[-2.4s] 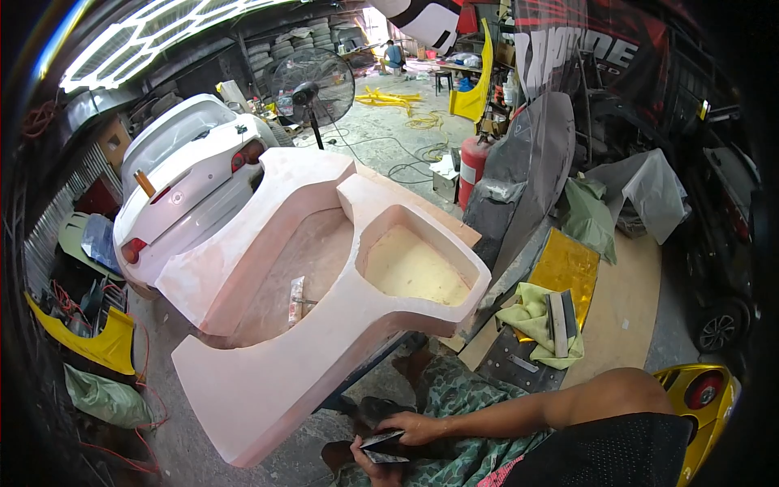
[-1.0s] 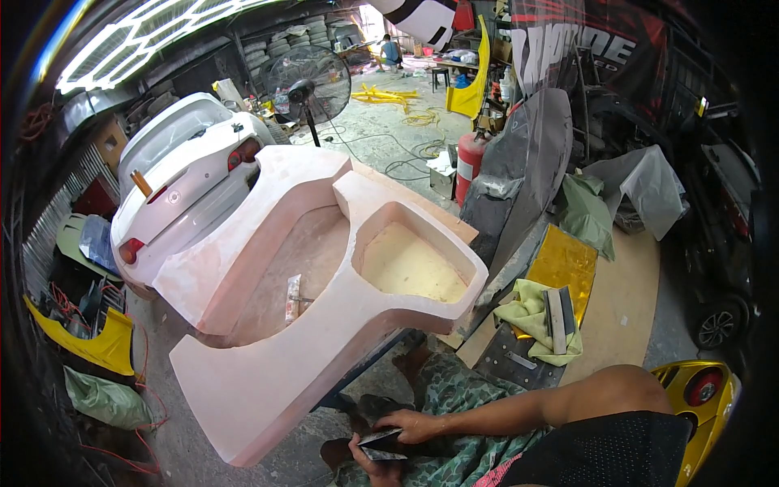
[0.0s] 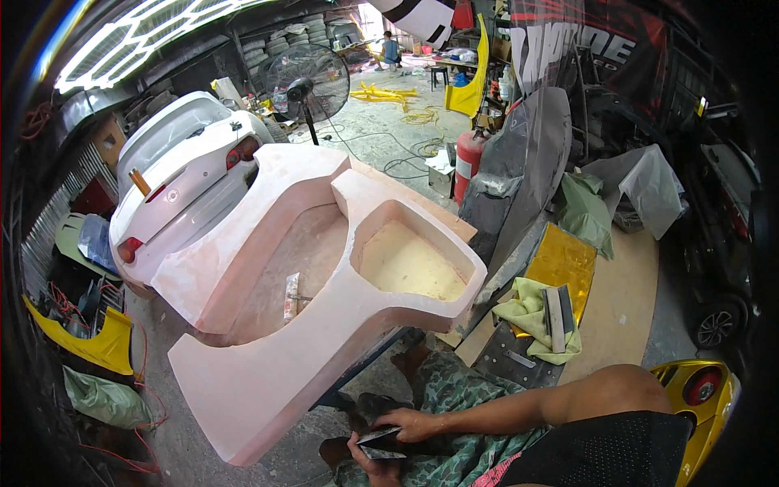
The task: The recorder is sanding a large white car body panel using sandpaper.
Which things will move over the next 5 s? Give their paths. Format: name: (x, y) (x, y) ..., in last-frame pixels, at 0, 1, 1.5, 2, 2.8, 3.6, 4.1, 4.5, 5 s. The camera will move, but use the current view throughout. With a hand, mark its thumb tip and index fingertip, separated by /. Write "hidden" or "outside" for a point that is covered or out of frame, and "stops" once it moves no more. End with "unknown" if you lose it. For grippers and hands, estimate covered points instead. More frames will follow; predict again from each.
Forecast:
dark gray metal putty spreader: (379, 433) (387, 433) (394, 424) (382, 435) (381, 431) (387, 442) (382, 431) (381, 435) (372, 428)
gray metal putty spreader: (381, 453) (388, 451) (400, 444) (391, 454) (387, 455) (383, 457) (379, 444) stops
left hand: (350, 437)/(373, 423) (357, 434)/(384, 422) (368, 425)/(384, 419) (359, 438)/(376, 424) (361, 434)/(373, 421) (357, 433)/(375, 421) (355, 427)/(374, 413) (348, 439)/(369, 418) (351, 431)/(368, 415)
right hand: (396, 437)/(373, 428) (402, 435)/(378, 426) (405, 427)/(382, 420) (394, 439)/(373, 422) (390, 453)/(367, 416) (399, 465)/(363, 427) (394, 456)/(363, 413) stops

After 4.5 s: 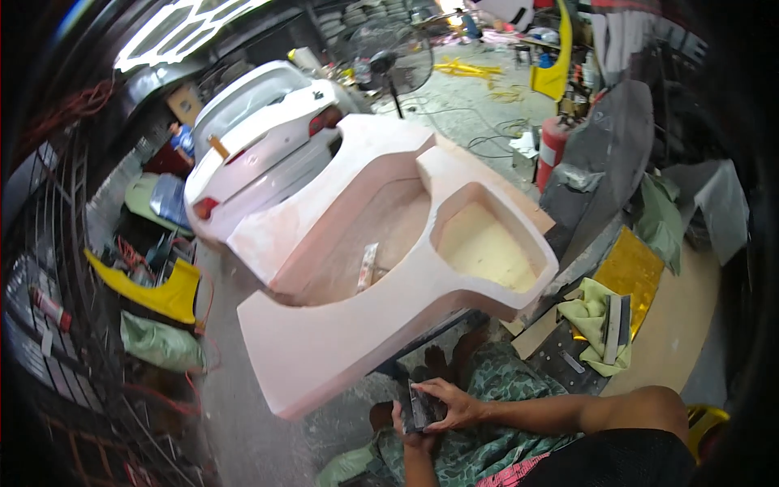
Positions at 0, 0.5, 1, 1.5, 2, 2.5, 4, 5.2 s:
left hand: (391, 405)/(416, 388) (396, 397)/(416, 385) (394, 399)/(415, 386) (397, 398)/(416, 387) (407, 396)/(423, 387) (393, 398)/(416, 383) (399, 399)/(421, 384) (392, 399)/(415, 386)

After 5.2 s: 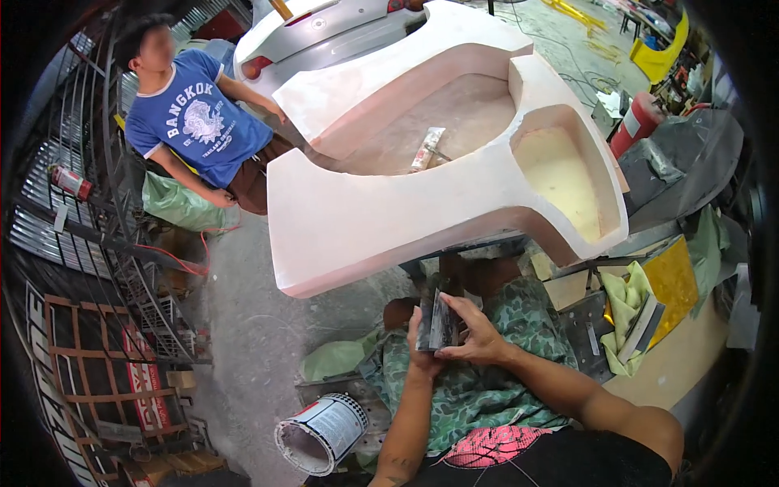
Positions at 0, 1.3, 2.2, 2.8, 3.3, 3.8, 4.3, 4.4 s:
gray metal putty spreader: (426, 332) (442, 341) (425, 335) (426, 335) hidden hidden hidden hidden
left hand: (412, 309)/(441, 302) (435, 311)/(455, 309) (403, 312)/(429, 298) (416, 308)/(443, 305) (432, 310)/(456, 312) (436, 307)/(455, 305) (438, 307)/(458, 305) (443, 311)/(460, 309)

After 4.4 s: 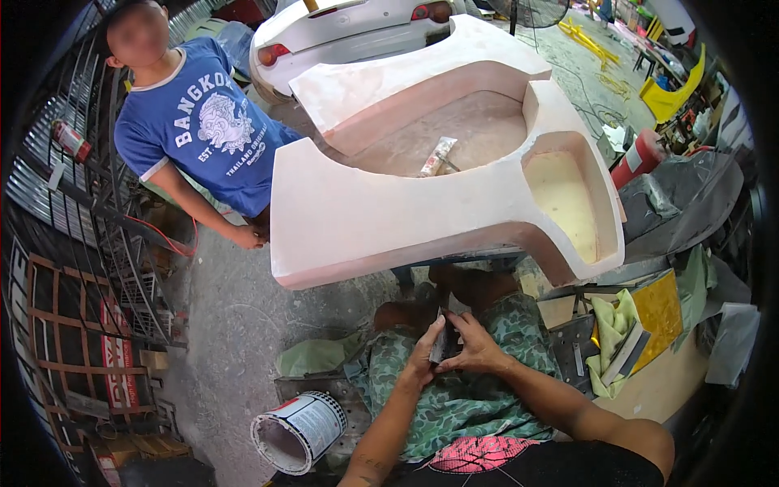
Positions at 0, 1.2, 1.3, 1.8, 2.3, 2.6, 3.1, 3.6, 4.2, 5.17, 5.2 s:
dark gray metal putty spreader: (442, 338) (436, 344) (435, 345) (442, 324) (441, 323) (438, 322) (453, 308) (439, 340) (555, 359) (431, 328) (444, 326)
gray metal putty spreader: hidden hidden hidden (422, 340) (419, 352) (422, 355) (419, 339) (422, 343) (422, 333) (413, 337) (425, 324)
left hand: (438, 318)/(454, 318) (438, 321)/(456, 321) (442, 322)/(455, 323) (408, 309)/(430, 302) (414, 319)/(437, 310) (413, 322)/(435, 315) (395, 312)/(422, 308) (413, 318)/(435, 314) (396, 313)/(433, 308) (408, 311)/(434, 302) (414, 311)/(438, 302)
right hand: (440, 371)/(446, 310) (438, 378)/(431, 323) (440, 379)/(432, 327) (436, 361)/(453, 294) (441, 336)/(450, 298) (436, 334)/(446, 307) (472, 311)/(463, 289) (448, 336)/(447, 315) (537, 337)/(530, 296) (477, 326)/(473, 307) (460, 330)/(463, 308)

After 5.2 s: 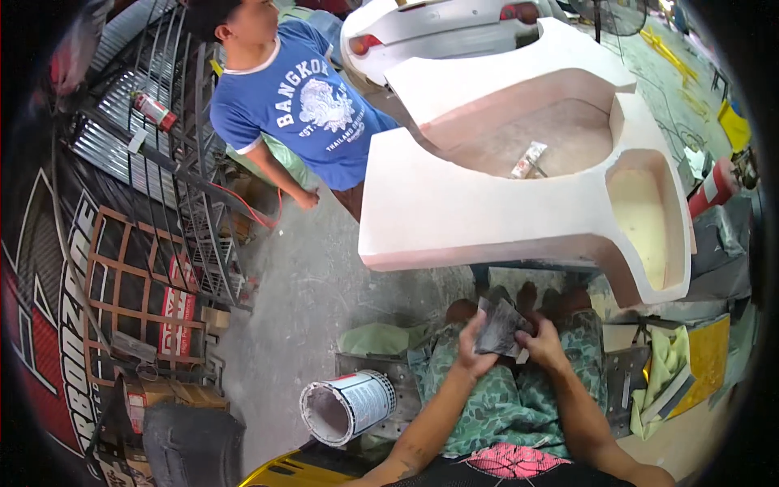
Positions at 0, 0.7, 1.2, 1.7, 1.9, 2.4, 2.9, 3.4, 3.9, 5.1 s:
dark gray metal putty spreader: (503, 329) (508, 317) (495, 323) (517, 296) (516, 303) (523, 304) (518, 308) (509, 300) (508, 300) (500, 303)
left hand: (477, 310)/(500, 304) (502, 318)/(514, 318) (493, 319)/(501, 318) (459, 311)/(466, 303) (474, 329)/(455, 305) (480, 358)/(463, 321) (515, 312)/(504, 295) (493, 295)/(492, 293) (490, 290)/(470, 286) (502, 307)/(491, 309)
right hand: (517, 335)/(523, 314) (521, 320)/(523, 301) (505, 322)/(508, 305) (530, 300)/(534, 280) (528, 308)/(529, 294) (530, 309)/(536, 292) (527, 308)/(530, 295) (526, 298)/(526, 292) (524, 300)/(528, 286) (508, 337)/(506, 323)

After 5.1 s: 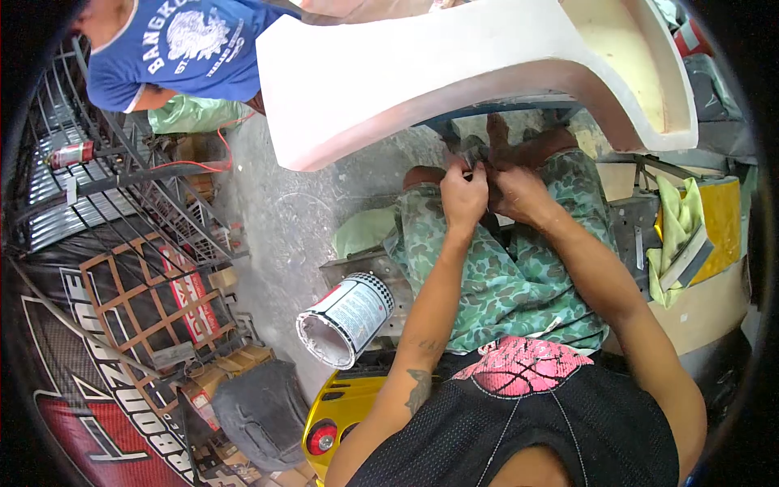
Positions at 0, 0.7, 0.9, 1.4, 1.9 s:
dark gray metal putty spreader: (477, 158) (467, 166) (458, 166) (480, 138) (485, 181)
left hand: (480, 163)/(468, 168) (446, 86)/(388, 76) (596, 106)/(556, 72) (471, 166)/(446, 152) (473, 157)/(458, 144)
right hand: (498, 196)/(492, 180) (491, 186)/(492, 183) (493, 183)/(480, 167) (495, 168)/(501, 169) (503, 196)/(491, 175)

